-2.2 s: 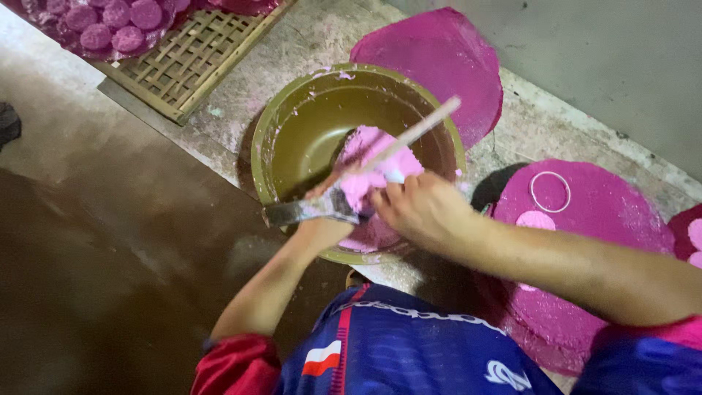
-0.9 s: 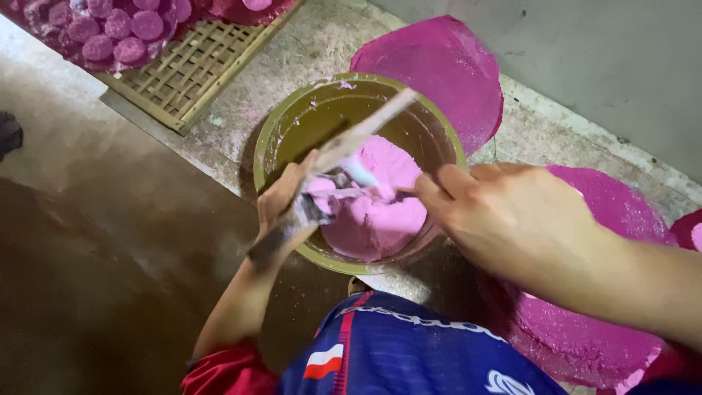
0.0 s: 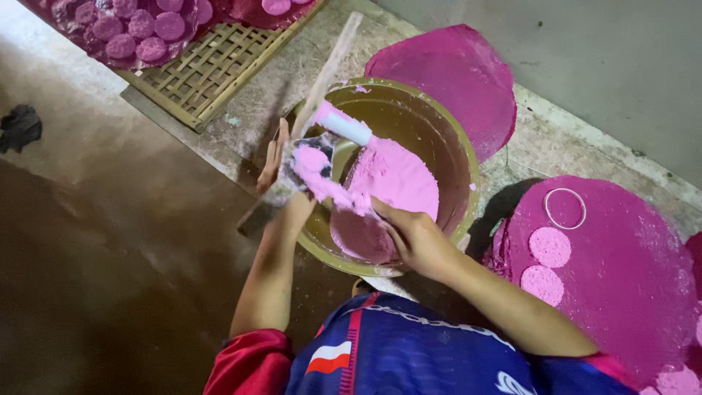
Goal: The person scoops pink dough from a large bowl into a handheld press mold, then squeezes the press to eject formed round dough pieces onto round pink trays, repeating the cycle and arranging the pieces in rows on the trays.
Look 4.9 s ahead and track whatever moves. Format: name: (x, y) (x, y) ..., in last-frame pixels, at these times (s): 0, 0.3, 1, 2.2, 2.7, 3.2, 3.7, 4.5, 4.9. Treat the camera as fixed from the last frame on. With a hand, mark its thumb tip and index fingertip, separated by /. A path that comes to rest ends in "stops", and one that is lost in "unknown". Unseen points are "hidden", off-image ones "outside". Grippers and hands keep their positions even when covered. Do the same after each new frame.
metal hand press mold: (307, 159) (320, 150) (463, 232) (650, 373) (642, 355) (648, 377) (557, 339) (551, 279) (565, 267)
thin metal spatula: (351, 202) (366, 181) (359, 243) stops
white plastic ring: (565, 208) (565, 208) (565, 208) (565, 208) (511, 269) (511, 280) (525, 284) stops
round pink mesh tray: (598, 280) (598, 280) (598, 280) (567, 290) (581, 283) (604, 284) stops
left hand: (329, 162)/(305, 130) (326, 160)/(302, 120) (424, 275)/(441, 249) (515, 208)/(518, 206) (483, 305)/(468, 269) (487, 300)/(495, 244) (522, 233)/(566, 240) (496, 201)/(505, 199) (520, 185)/(530, 190)
right hand: (382, 224)/(369, 197) (393, 199)/(382, 175) (536, 207)/(462, 164) outside/(608, 389) outside/(587, 363) outside/(586, 387) (591, 394)/(527, 391) (590, 305)/(565, 350) (593, 297)/(573, 302)

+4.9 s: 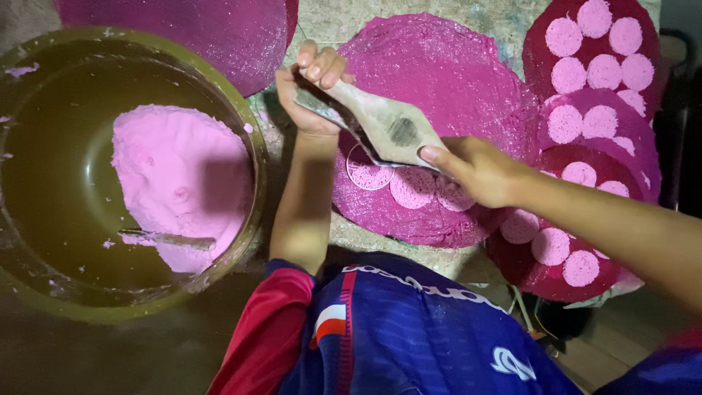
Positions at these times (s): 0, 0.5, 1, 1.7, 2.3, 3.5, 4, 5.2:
metal hand press mold: (389, 132) (395, 136) (381, 122) (496, 158) (516, 173) (461, 131) (370, 77) (371, 61)
white plastic ring: (370, 167) (370, 167) (370, 167) (370, 167) (366, 162) (365, 108) stops
left hand: (291, 58)/(302, 60) (296, 75)/(309, 69) (280, 51)/(302, 50) (340, 175)/(338, 165) (353, 158)/(354, 153) (381, 97)/(360, 47) outside/(271, 19) outside/(287, 6)
right hand: (425, 149)/(425, 155) (431, 146)/(443, 187) (420, 140)/(418, 147) (524, 212)/(481, 170) (542, 234)/(494, 192) (490, 168)/(454, 176) (401, 88)/(421, 123) (399, 70)/(418, 87)

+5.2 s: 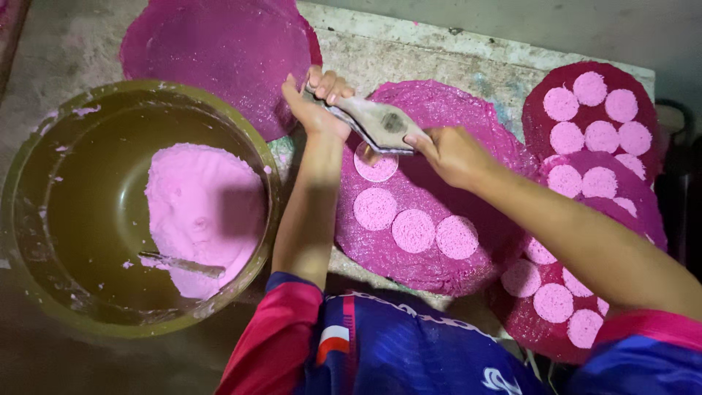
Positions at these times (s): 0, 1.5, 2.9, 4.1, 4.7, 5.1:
metal hand press mold: (384, 125) (413, 242) (242, 289) (198, 301) (214, 345) (112, 347)
white plastic ring: (376, 160) (376, 160) (417, 110) (415, 99) stops
left hand: (288, 65)/(315, 80) (420, 294)/(475, 224) (277, 279)/(287, 269) (248, 290)/(248, 266) (225, 324)/(247, 297) (101, 327)/(117, 296)
right hand: (408, 134)/(425, 148) (489, 293)/(465, 247) (410, 120)/(416, 118) (307, 178)/(296, 122) (265, 331)/(243, 267) (219, 355)/(243, 325)

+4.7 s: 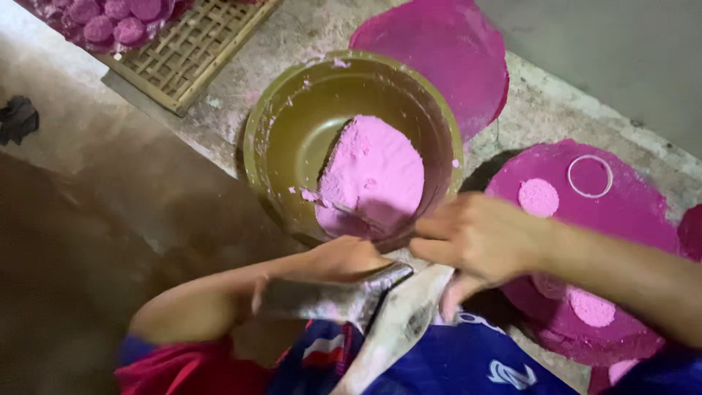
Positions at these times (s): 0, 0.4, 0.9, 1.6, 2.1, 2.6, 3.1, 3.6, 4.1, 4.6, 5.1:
metal hand press mold: (378, 305) (324, 264) (269, 168) (278, 168) (318, 176) (337, 192) (326, 178) (341, 186) (338, 180) (320, 168) (283, 149)
thin metal spatula: (346, 212) (346, 212) (342, 212) (355, 200) (400, 187) (368, 198) (370, 185) (363, 189) (356, 179) (350, 169) (302, 125)
left hand: (385, 292)/(406, 279) (307, 245)/(324, 227) (289, 192)/(293, 188) (299, 177)/(285, 159) (341, 180)/(320, 137) (355, 200)/(356, 168) (330, 187)/(332, 163) (349, 190)/(362, 167) (356, 193)/(356, 153) (341, 181)/(340, 161) (302, 152)/(289, 128)
right hand: (450, 314)/(440, 252) (444, 311)/(445, 299) (355, 199)/(354, 188) (389, 209)/(389, 205) (456, 201)/(435, 191) (409, 220)/(390, 198) (419, 212)/(413, 197) (392, 205)/(382, 184) (375, 187)/(372, 168) (396, 186)/(386, 164) (381, 167)/(358, 132)

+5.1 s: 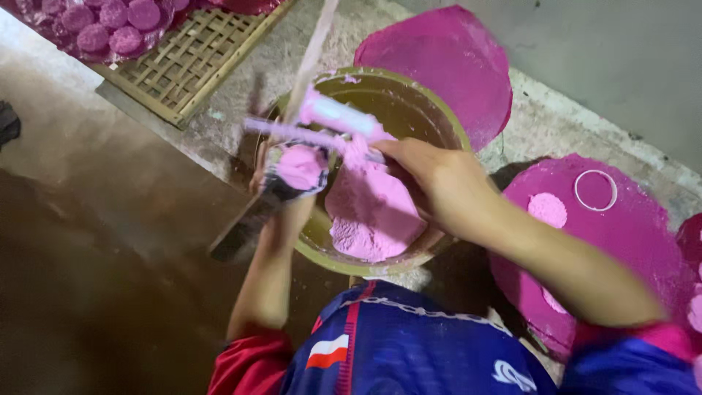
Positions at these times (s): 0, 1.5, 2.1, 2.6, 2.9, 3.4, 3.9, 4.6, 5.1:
metal hand press mold: (294, 159) (456, 285) (575, 313) (685, 378) (680, 351) (650, 363) (669, 391) (569, 330) (562, 282)
thin metal spatula: (324, 140) hidden (356, 261) stops
white plastic ring: (596, 190) (596, 190) (596, 190) (596, 190) (504, 218) (482, 265) (493, 269) (513, 277) (530, 284)
round pink mesh tray: (587, 255) (587, 255) (587, 255) (547, 260) (548, 264) (578, 279) (596, 277) stops
left hand: (312, 162)/(300, 139) (434, 276)/(445, 254) (529, 301)/(567, 285) (508, 185)/(495, 173) (463, 249)/(456, 226) (469, 302)/(464, 239) (485, 288)/(495, 227) (532, 244)/(550, 232) (500, 205)/(513, 199)
right hand: (399, 180)/(378, 147) (527, 325)/(512, 295) outside/(540, 337) outside/(618, 370) outside/(610, 349) outside/(596, 354) outside/(604, 383) outside/(540, 370) (614, 318)/(577, 348)

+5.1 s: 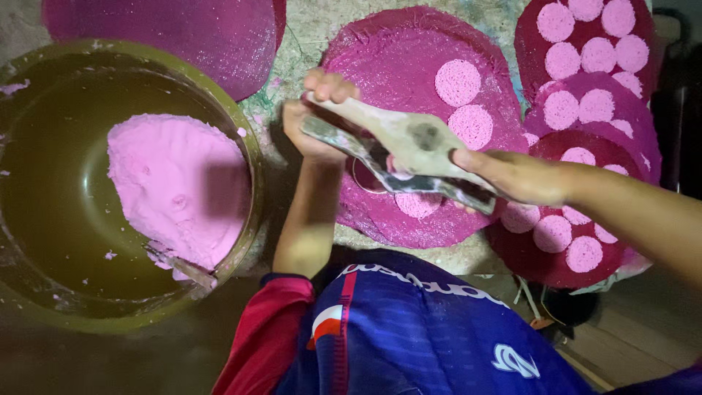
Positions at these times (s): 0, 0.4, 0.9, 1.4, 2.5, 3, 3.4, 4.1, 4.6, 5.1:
metal hand press mold: (406, 148) (392, 150) (378, 136) (386, 135) (501, 165) (512, 176) (518, 170) (536, 173) (543, 187) (449, 136)
white plastic ring: (374, 172) (374, 172) (374, 172) (374, 172) (374, 172) (376, 170) (374, 170) (411, 142) (426, 155) (424, 157)
left hand: (303, 102)/(310, 87) (297, 93)/(303, 91) (273, 71)/(286, 74) (289, 70)/(303, 71) (345, 173)/(341, 171) (349, 171)/(358, 164) (360, 190)/(358, 139) (401, 171)/(394, 95) (434, 144)/(422, 96) (342, 54)/(376, 77)
right hand: (463, 157)/(456, 196) (432, 160)/(440, 208) (414, 155)/(416, 172) (426, 149)/(431, 174) (529, 218)/(477, 191) (539, 223)/(481, 195) (543, 219)/(485, 193) (559, 229)/(498, 198) (559, 240)/(504, 222) (486, 148)/(487, 186)

